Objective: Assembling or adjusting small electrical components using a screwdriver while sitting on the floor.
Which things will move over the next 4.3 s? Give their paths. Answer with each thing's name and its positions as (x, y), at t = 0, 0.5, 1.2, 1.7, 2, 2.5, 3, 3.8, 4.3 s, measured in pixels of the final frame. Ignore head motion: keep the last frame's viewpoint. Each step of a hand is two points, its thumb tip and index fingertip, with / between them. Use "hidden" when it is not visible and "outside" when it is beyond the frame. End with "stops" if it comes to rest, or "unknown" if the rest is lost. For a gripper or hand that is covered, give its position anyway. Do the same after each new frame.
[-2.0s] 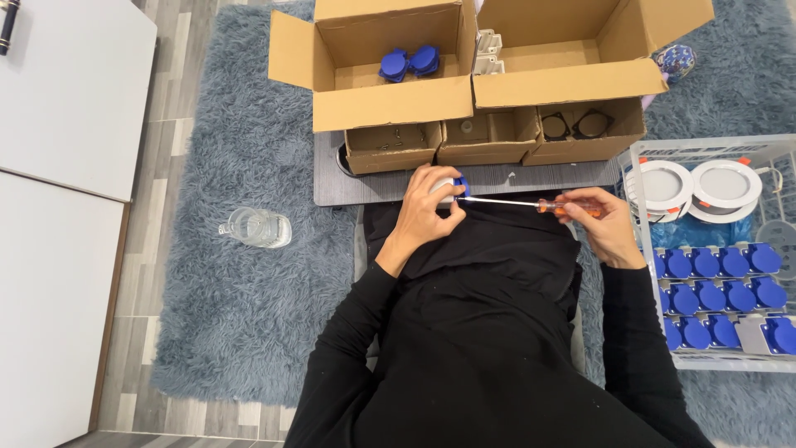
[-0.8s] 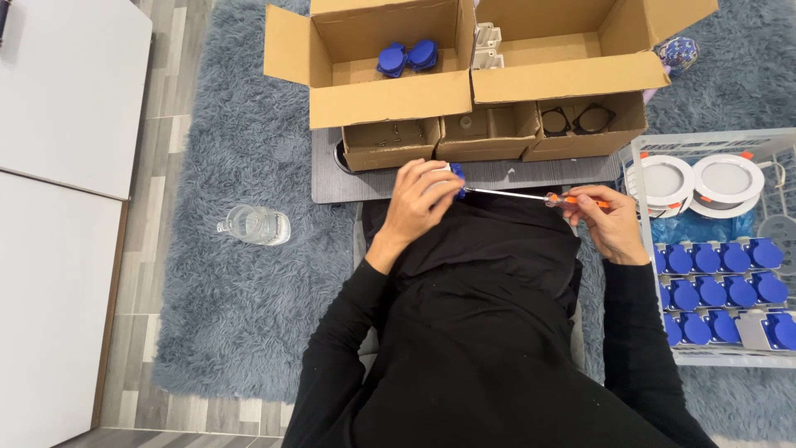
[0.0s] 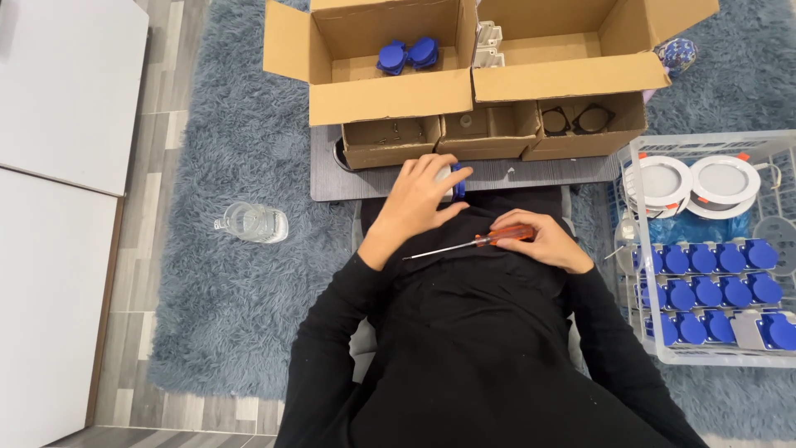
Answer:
orange-handled screwdriver: (475, 243) (470, 251) (472, 267) (475, 273) (475, 273) (475, 273) (475, 273) (474, 255) (495, 246)
blue socket with hinged lid: (458, 182) (458, 185) (451, 186) (465, 208) (471, 231) (457, 221) (431, 209) (414, 193) (412, 202)
black ring gasket: hidden hidden hidden hidden hidden (496, 209) (591, 123) stops
left hand: (464, 202)/(469, 170) (456, 209)/(468, 174) (451, 214)/(458, 181) (474, 229)/(476, 203) (489, 247)/(480, 222) (480, 235)/(466, 216) (450, 223)/(426, 197) (395, 188)/(414, 166) (412, 194)/(418, 188)
right hand: (499, 245)/(494, 230) (494, 250)/(490, 238) (494, 242)/(487, 233) (506, 214)/(500, 201) (493, 210)/(480, 203) (515, 187)/(504, 192) (619, 132)/(620, 108) (504, 255)/(501, 242) (525, 248)/(522, 232)

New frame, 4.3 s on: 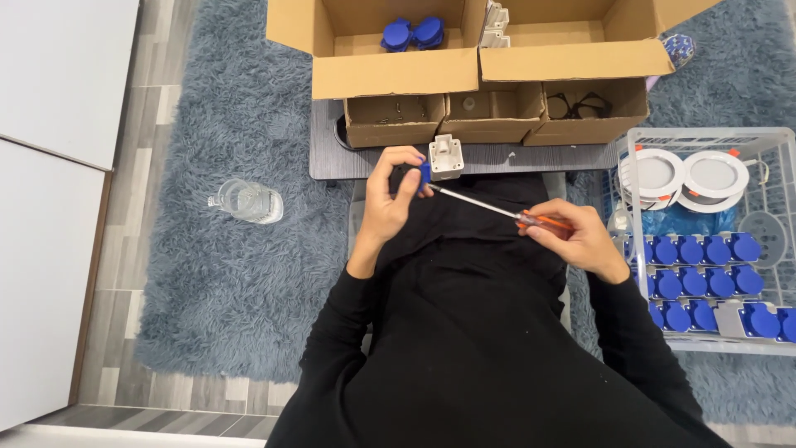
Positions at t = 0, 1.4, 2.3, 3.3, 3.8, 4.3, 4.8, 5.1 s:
orange-handled screwdriver: (510, 215) (499, 207) (483, 220) (480, 222) (480, 220) (481, 214) (482, 216) (485, 222)
blue socket with hinged lid: (414, 178) (411, 186) (409, 189) (408, 189) (405, 189) (401, 189) (404, 189) (411, 188)
left hand: (415, 169)/(420, 164) (431, 172)/(424, 174) (425, 167)/(422, 187) (424, 169)/(423, 188) (418, 167)/(418, 185) (412, 167)/(413, 186) (418, 166)/(417, 186) (427, 167)/(423, 187)
right hand: (524, 229)/(522, 214) (513, 232)/(513, 216) (503, 235)/(486, 235) (499, 236)/(485, 249) (497, 236)/(483, 238) (491, 240)/(482, 228) (493, 241)/(490, 226) (500, 237)/(486, 248)

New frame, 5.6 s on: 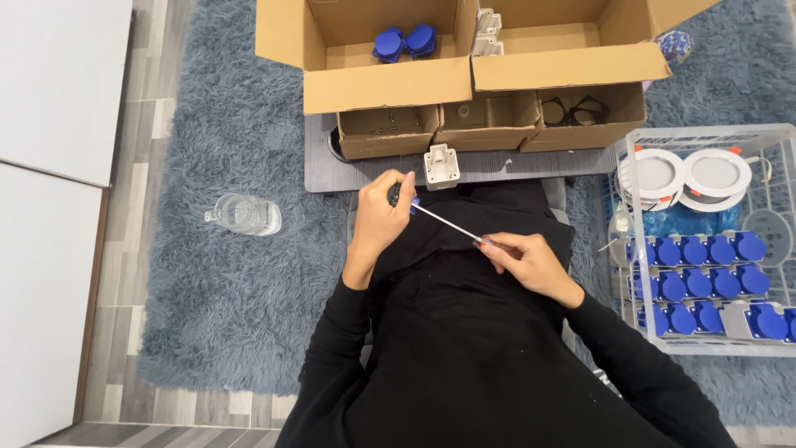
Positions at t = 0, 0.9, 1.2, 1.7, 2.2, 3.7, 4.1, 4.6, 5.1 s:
orange-handled screwdriver: (471, 236) (472, 244) (470, 241) (470, 239) (467, 240) (475, 217) stops
blue socket with hinged lid: (400, 197) (399, 201) (395, 200) (393, 199) (391, 198) (427, 200) (461, 219) (459, 228) (464, 231)
left hand: (412, 175)/(411, 196) (407, 177)/(409, 200) (406, 177)/(405, 197) (404, 176)/(403, 195) (400, 175)/(403, 194) (434, 194)/(439, 182) (445, 197)/(476, 199) (440, 197)/(466, 205) (449, 208)/(482, 223)
right hand: (486, 248)/(477, 240) (492, 248)/(475, 254) (489, 251)/(477, 249) (485, 256)/(480, 238) (481, 256)/(478, 239) (485, 216)/(483, 195) (446, 239)/(455, 189) (441, 251)/(447, 197) (500, 194)/(470, 211)

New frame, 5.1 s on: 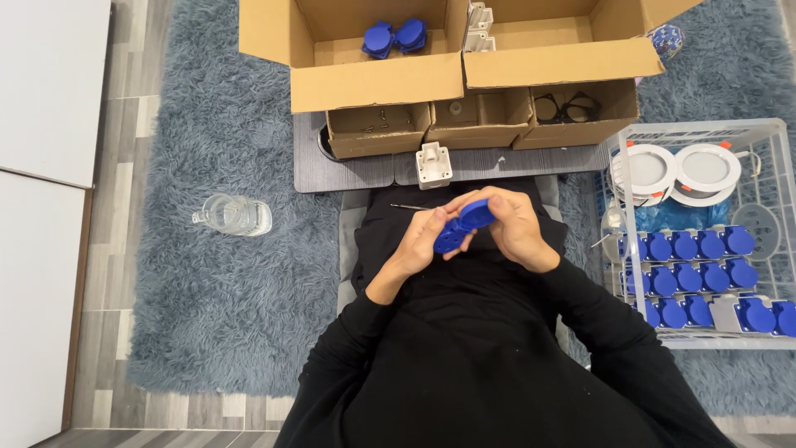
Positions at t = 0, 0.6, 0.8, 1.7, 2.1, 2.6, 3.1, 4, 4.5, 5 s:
blue socket with hinged lid: (458, 230) (449, 231) (452, 234) (447, 240) (449, 234) (451, 220) (459, 223) (445, 180) (372, 50) (374, 59)
left hand: (442, 207)/(476, 222) (431, 197)/(468, 210) (430, 198)/(465, 213) (430, 203)/(468, 220) (435, 207)/(472, 232) (446, 213)/(464, 196) (438, 205)/(467, 212) (437, 166)/(457, 145) (361, 19)/outside (421, 175)/(425, 164)
right hand: (493, 193)/(463, 209) (433, 250)/(441, 205) (441, 256)/(444, 209) (435, 268)/(448, 217) (472, 241)/(457, 214) (445, 230)/(457, 197) (504, 214)/(479, 203) (470, 205)/(496, 166) (501, 194)/(512, 169) (502, 185)/(503, 168)

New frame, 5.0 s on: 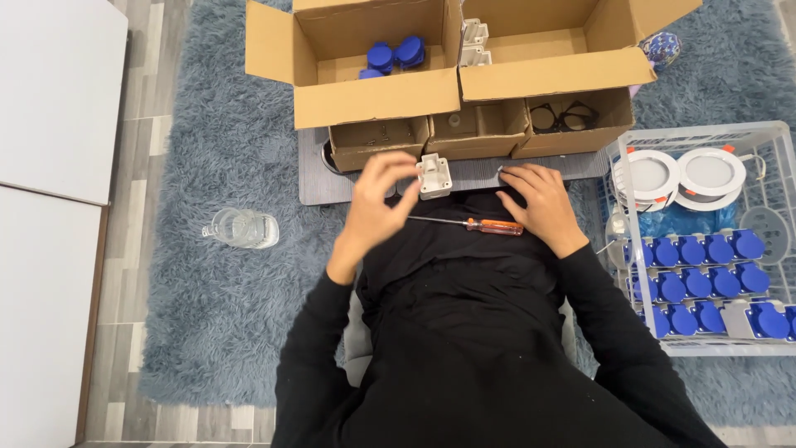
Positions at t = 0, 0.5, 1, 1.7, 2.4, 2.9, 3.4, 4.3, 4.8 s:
tiny white plastic piece: (500, 171) hidden hidden hidden hidden hidden hidden hidden (477, 165)
left hand: (419, 183)/(422, 173) (444, 200)/(424, 164) (452, 195)/(427, 155) (457, 196)/(429, 157) (458, 198)/(430, 159) (458, 198)/(430, 159) (458, 197)/(430, 159) (457, 198)/(430, 157) (457, 196)/(436, 154)
right hand: (501, 191)/(501, 175) (505, 184)/(502, 184) (505, 174)/(501, 172) (497, 169)/(494, 170) (497, 167)/(495, 166) (499, 167)/(496, 165) (499, 167)/(494, 165) (499, 168)/(496, 165) (485, 170)/(481, 169)

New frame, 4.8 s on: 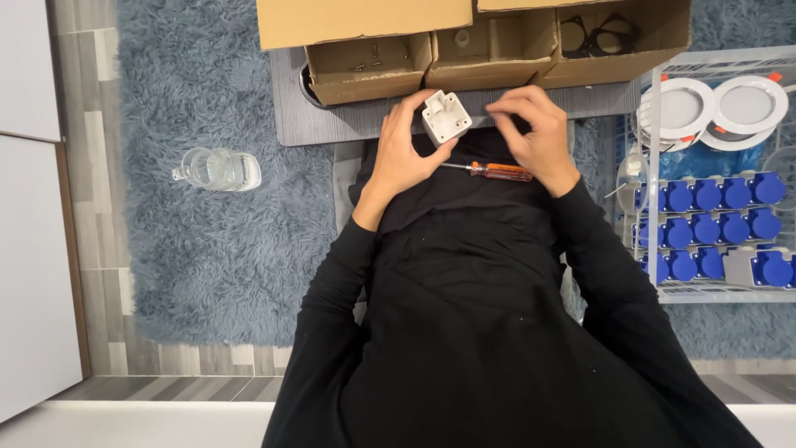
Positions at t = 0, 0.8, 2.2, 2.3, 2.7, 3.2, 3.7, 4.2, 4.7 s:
white square socket housing: (445, 118) (437, 134) stops
right hand: (494, 111)/(489, 111) (431, 120)/(425, 118) stops

